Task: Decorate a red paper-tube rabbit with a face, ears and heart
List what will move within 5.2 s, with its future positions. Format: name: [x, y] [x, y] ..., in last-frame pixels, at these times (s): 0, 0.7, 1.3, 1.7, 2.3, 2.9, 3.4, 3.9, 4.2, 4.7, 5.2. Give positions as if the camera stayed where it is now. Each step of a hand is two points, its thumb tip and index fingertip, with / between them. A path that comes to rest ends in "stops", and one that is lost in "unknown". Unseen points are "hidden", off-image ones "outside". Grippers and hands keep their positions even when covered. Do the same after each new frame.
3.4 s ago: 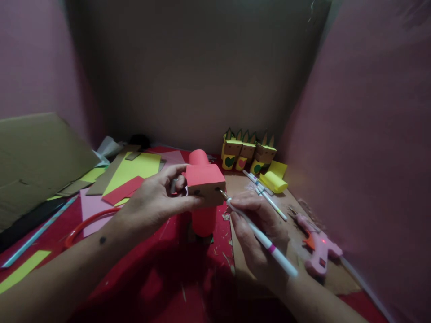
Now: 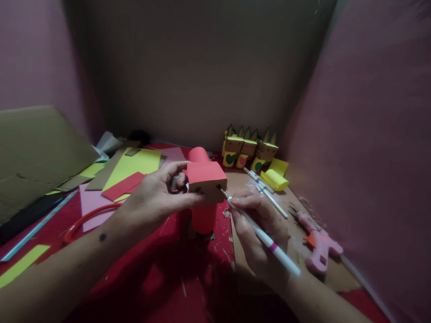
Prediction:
red paper-tube rabbit with cardboard face: [205, 189] [206, 189] [202, 183] [204, 185] [204, 185] [204, 185] [204, 184] [203, 183] [195, 174] [200, 179] [205, 178]
left hand: [207, 195]/[201, 170] [206, 194]/[202, 171] [204, 189]/[196, 162] [204, 194]/[200, 163] unknown
right hand: [235, 213]/[231, 210] [236, 214]/[231, 211] [242, 211]/[239, 201] [232, 215]/[226, 207] [230, 213]/[225, 205] [230, 212]/[224, 206] [231, 212]/[227, 206] [235, 214]/[233, 204] [241, 208]/[239, 198] [239, 212]/[236, 201] [235, 211]/[232, 201]

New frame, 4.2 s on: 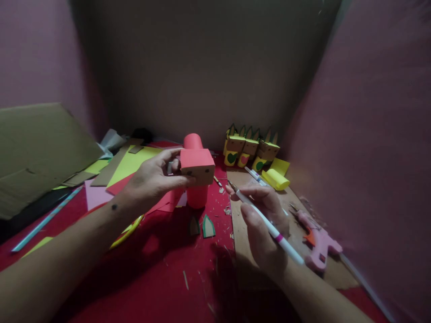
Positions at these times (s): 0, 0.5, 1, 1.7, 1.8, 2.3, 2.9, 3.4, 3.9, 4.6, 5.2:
red paper-tube rabbit with cardboard face: [197, 171] [202, 176] [207, 175] stops
white marker with purple band and dark tip: [267, 224] [266, 226] [261, 224] [265, 196] [266, 196] [261, 203] [246, 210] [240, 215] [241, 211] [239, 217] [236, 220]
white marker cap: hidden hidden hidden hidden hidden [167, 183] [193, 216] [198, 220] [208, 218] [215, 237] [213, 241]
left hand: [199, 179]/[194, 154] [206, 183]/[202, 160] [198, 183]/[190, 152] [180, 181]/[182, 163] [178, 181]/[181, 165] [175, 192]/[180, 178] [199, 232]/[184, 233] [204, 231]/[187, 237] [213, 221]/[206, 237] [217, 242]/[221, 253] [216, 243]/[216, 251]
right hand: [242, 205]/[240, 195] [240, 208]/[237, 198] [236, 207]/[233, 197] [251, 186]/[246, 183] [251, 187]/[246, 183] [241, 201]/[241, 200] [233, 208]/[229, 209] [226, 215]/[223, 217] [227, 211]/[226, 213] [232, 226]/[229, 226] [225, 227]/[223, 229]

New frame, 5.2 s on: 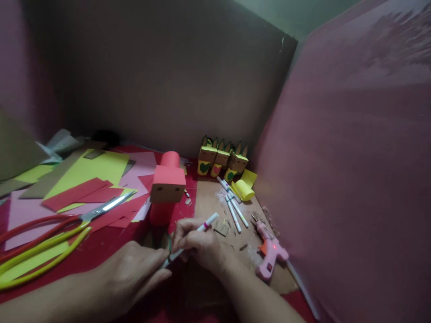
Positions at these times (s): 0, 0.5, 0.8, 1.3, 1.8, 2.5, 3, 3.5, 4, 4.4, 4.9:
white marker with purple band and dark tip: [191, 239] [188, 248] [186, 254] [192, 255] [194, 275] [190, 244] [214, 214] hidden hidden hidden [228, 219]
white marker with pink tip: [233, 214] [233, 214] [233, 214] [233, 214] [233, 214] [233, 214] [226, 211] [219, 208] [218, 209] [204, 219] [205, 216]
white marker cap: [166, 262] [172, 253] [169, 255] [172, 244] [172, 242] [179, 237] hidden hidden hidden hidden hidden
left hand: [168, 265]/[168, 273] [165, 257]/[168, 264] [167, 261]/[165, 271] [164, 248]/[168, 255] [167, 248]/[176, 249] [174, 261]/[168, 258] [173, 292]/[166, 311] [170, 318]/outside [169, 308]/outside [147, 214]/[146, 203] [154, 213]/[148, 192]
right hand: [178, 248]/[175, 250] [184, 242]/[182, 245] [181, 243]/[180, 246] [185, 239]/[182, 241] [184, 238]/[183, 243] [192, 206]/[199, 219] [204, 197]/[209, 195] [218, 207]/[222, 195] [218, 207]/[220, 199] [210, 202]/[207, 200] [199, 212]/[203, 211]

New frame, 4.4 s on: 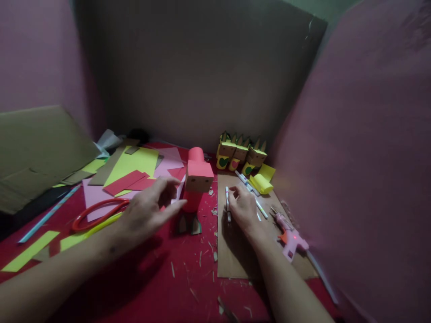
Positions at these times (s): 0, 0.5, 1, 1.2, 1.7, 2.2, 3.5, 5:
red paper-tube rabbit with cardboard face: [197, 180] [197, 180] [197, 180] [197, 180] [197, 180] [197, 180] [204, 178] [205, 193]
white marker with pink tip: [228, 206] [228, 204] [238, 215] [245, 261] [268, 271] [364, 254] [238, 193] [243, 245]
white cap of pink marker: hidden hidden [214, 186] [211, 228] [217, 262] [175, 231] hidden hidden
left hand: [184, 199]/[181, 190] [186, 199]/[179, 182] [208, 197]/[206, 193] [216, 215]/[208, 224] [220, 265]/[202, 285] [176, 226]/[156, 260] [200, 194]/[200, 161] [212, 200]/[199, 168]
right hand: [231, 192]/[227, 191] [221, 201]/[224, 200] [240, 221]/[229, 212] [243, 257]/[231, 251] [233, 251]/[228, 287] [318, 234]/[313, 273] [222, 185]/[223, 179] [214, 214]/[213, 211]

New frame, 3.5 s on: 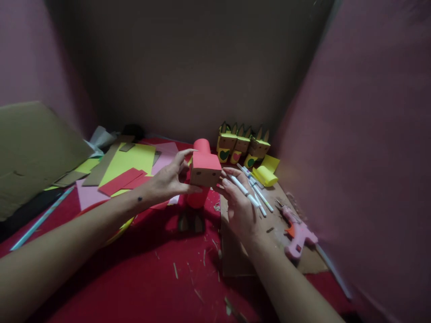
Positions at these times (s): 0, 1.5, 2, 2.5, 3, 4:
red paper-tube rabbit with cardboard face: [203, 173] [204, 190] stops
white marker with pink tip: [241, 188] [246, 246] [244, 245] [242, 241] stops
left hand: [200, 190]/[198, 154] [212, 197]/[197, 162] stops
right hand: [223, 180]/[224, 173] [215, 213]/[213, 210] [216, 212]/[212, 209] stops

